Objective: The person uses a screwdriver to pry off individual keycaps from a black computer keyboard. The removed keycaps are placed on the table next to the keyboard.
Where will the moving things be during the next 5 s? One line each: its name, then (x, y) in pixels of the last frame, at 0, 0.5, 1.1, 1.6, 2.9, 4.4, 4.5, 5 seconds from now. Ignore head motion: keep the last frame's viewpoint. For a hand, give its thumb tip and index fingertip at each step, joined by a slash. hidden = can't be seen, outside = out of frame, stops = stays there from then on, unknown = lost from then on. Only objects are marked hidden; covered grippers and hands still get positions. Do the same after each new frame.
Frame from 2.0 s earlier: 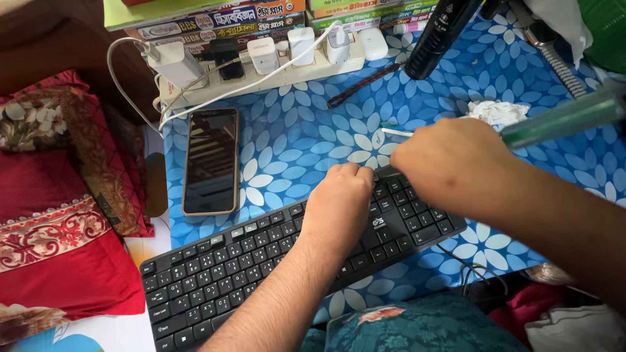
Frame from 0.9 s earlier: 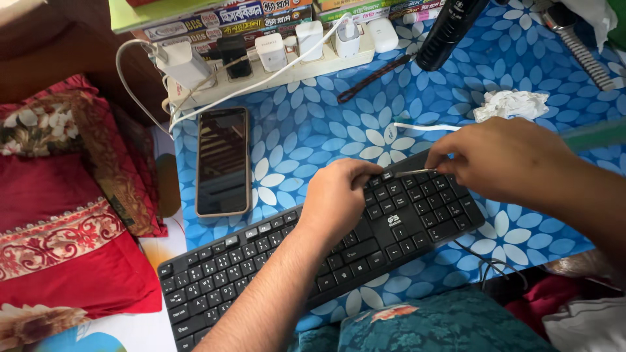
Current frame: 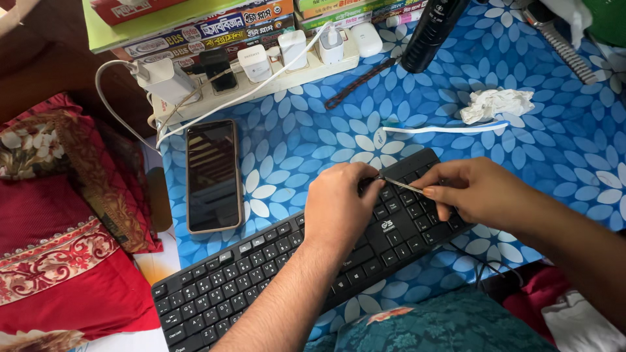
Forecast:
green-handled screwdriver: (421, 191) (424, 183) (410, 124) (445, 107) (415, 173) (417, 178) (420, 173) (423, 158)
white and blue toothbrush: (444, 129) (444, 129) (477, 118) (457, 93) (477, 110) stops
black keycap: (378, 177) (368, 161) (360, 130) (370, 108) stops
black keycap: hidden hidden (366, 181) (366, 181) (363, 185) (350, 140) (356, 130) (359, 117)
left hand: (379, 184)/(372, 178) (367, 165)/(360, 158) (360, 134)/(357, 127) (372, 111)/(366, 101) (369, 194)/(362, 178) (355, 144)/(347, 135) (358, 134)/(352, 125) (363, 120)/(357, 108)
right hand: (425, 192)/(418, 196) (434, 188)/(424, 186) (413, 141)/(401, 132) (450, 110)/(436, 98) (432, 180)/(420, 175) (421, 183)/(413, 179) (421, 177)/(413, 173) (425, 162)/(416, 159)

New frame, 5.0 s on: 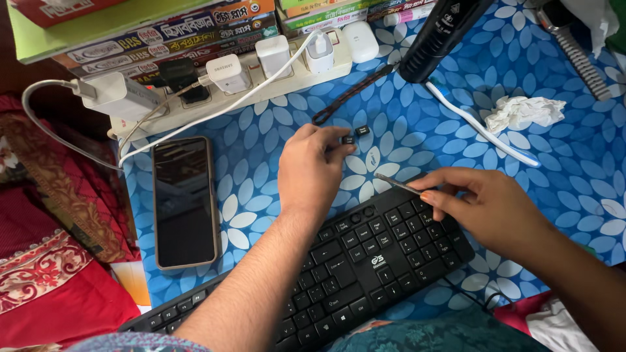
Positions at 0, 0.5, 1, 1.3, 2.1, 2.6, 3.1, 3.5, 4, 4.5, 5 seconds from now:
green-handled screwdriver: (419, 193) (418, 193) (424, 198) (421, 212) (388, 224) (388, 230) (403, 206) (406, 204) (401, 195) (402, 200) (425, 196)
black keycap: (342, 226) (342, 226) (342, 226) (342, 225) (343, 224) (338, 225) (321, 176) (327, 150) (324, 136) (326, 132) (330, 130)
left hand: (352, 148)/(345, 134) (350, 141)/(342, 128) (345, 150)/(330, 124) (344, 225)/(336, 213) (342, 247)/(333, 232) (339, 245)/(329, 234) (319, 189)/(310, 169) (328, 158)/(323, 151) (322, 142)/(317, 132) (323, 138)/(318, 126) (310, 182)/(302, 167)
right hand: (421, 198)/(411, 191) (422, 197)/(413, 190) (429, 204)/(420, 197) (432, 223)/(418, 211) (408, 231)/(400, 224) (392, 227)/(398, 231) (406, 208)/(409, 211) (409, 204)/(411, 207) (402, 197)/(399, 197) (405, 199)/(401, 204) (433, 200)/(434, 200)

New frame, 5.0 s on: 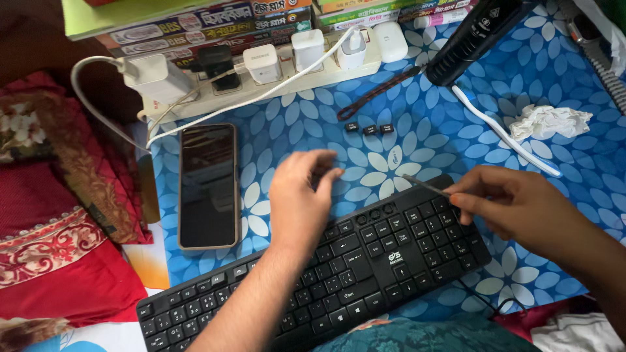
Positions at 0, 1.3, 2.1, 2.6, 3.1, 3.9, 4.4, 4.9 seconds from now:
green-handled screwdriver: (448, 196) (473, 225) (444, 229) (449, 235) (462, 224) (467, 219) (445, 233) (446, 236)
black keycap: (396, 222) (396, 222) (396, 222) (397, 219) (390, 163) (395, 151) stops
left hand: (338, 172)/(332, 157) (399, 246)/(392, 224) (401, 247)/(390, 225) (399, 235)/(388, 217) (396, 170)/(390, 157) (385, 178)/(378, 163) (383, 253)/(380, 230) (386, 256)/(381, 236)
right hand: (456, 199)/(456, 201) (485, 236)/(484, 231) (471, 236)/(466, 235) (455, 237)/(457, 240) (468, 230)/(468, 231) (475, 224)/(470, 223) (453, 245)/(454, 242) (457, 249)/(455, 243)

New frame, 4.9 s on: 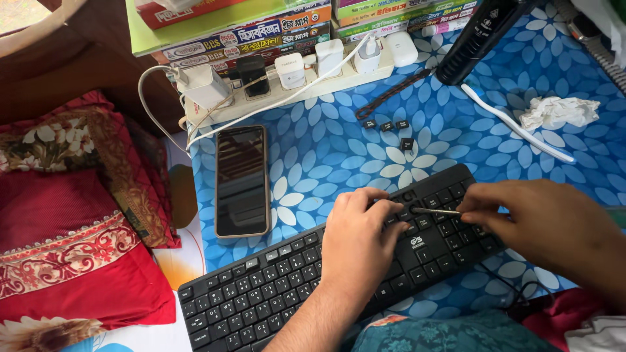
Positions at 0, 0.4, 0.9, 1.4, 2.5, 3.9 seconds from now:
green-handled screwdriver: (458, 213) (450, 214) (444, 219) (456, 208) (438, 122) (433, 214)
black keycap: (406, 144) (406, 144) (406, 144) (406, 144) (409, 130) (409, 132)
black keycap: (403, 214) (404, 213) (403, 212) (376, 165) (395, 137) (393, 137)
left hand: (402, 228)/(396, 209) (401, 224)/(390, 205) (405, 218)/(398, 202) (392, 161)/(385, 157) (393, 134)/(392, 127) (393, 233)/(384, 209)
right hand: (469, 223)/(467, 220) (463, 224)/(460, 223) (448, 220)/(455, 225) (464, 212)/(465, 213) (409, 133)/(414, 125) (458, 221)/(446, 215)

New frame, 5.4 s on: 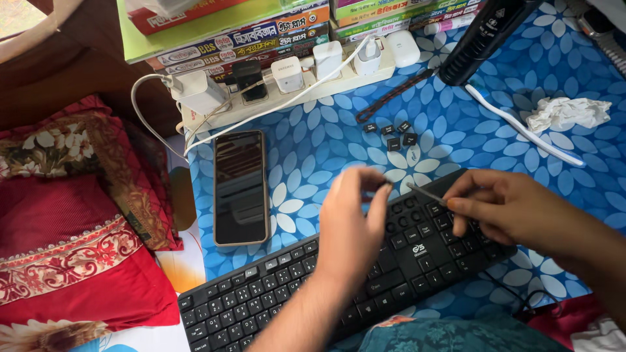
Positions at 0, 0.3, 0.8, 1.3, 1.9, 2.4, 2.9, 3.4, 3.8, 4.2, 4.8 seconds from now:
green-handled screwdriver: (445, 201) (448, 198) (448, 190) (443, 192) (468, 221) (470, 232) (468, 233) (460, 237) (464, 224) (457, 208) (456, 207)
black keycap: (388, 183) (382, 152) (379, 140) (378, 138) (376, 144) stops
black keycap: (425, 229) (425, 229) (425, 229) (425, 229) (425, 229) (425, 229) (421, 231) (410, 219) (383, 179) (398, 172) (407, 158)
left hand: (387, 189)/(379, 182) (383, 155)/(381, 144) (378, 143)/(376, 132) (373, 141)/(370, 129) (422, 243)/(417, 223) (426, 258)/(422, 230) (431, 255)/(422, 233) (428, 234)/(413, 219) (393, 197)/(382, 181) (401, 176)/(397, 169) (407, 160)/(403, 148)
right hand: (449, 203)/(451, 205) (453, 198)/(453, 201) (451, 192)/(450, 193) (445, 192)/(445, 195) (478, 229)/(474, 223) (494, 239)/(485, 235) (464, 235)/(465, 237) (465, 237)/(464, 242) (464, 226)/(466, 226) (461, 210)/(464, 213) (459, 210)/(463, 211)

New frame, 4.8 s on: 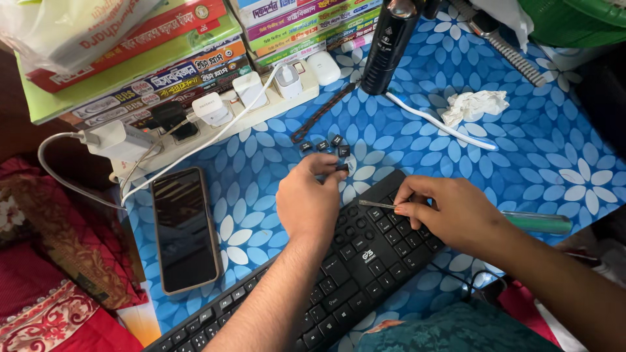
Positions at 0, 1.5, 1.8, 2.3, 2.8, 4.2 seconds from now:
green-handled screwdriver: (394, 207) (402, 235) (402, 240) (392, 236) (396, 222) (397, 239)
black keycap: (347, 252) (347, 252) (359, 252) (354, 249) (339, 216) (334, 176)
left hand: (340, 172)/(334, 162) (370, 269)/(350, 242) (363, 261)/(348, 242) (362, 260)/(348, 241) (345, 222)/(331, 211) (345, 244)/(334, 235)
right hand: (396, 209)/(401, 210) (412, 237)/(414, 239) (402, 240)/(411, 240) (392, 237)/(401, 239) (401, 222)/(408, 226) (405, 242)/(409, 244)

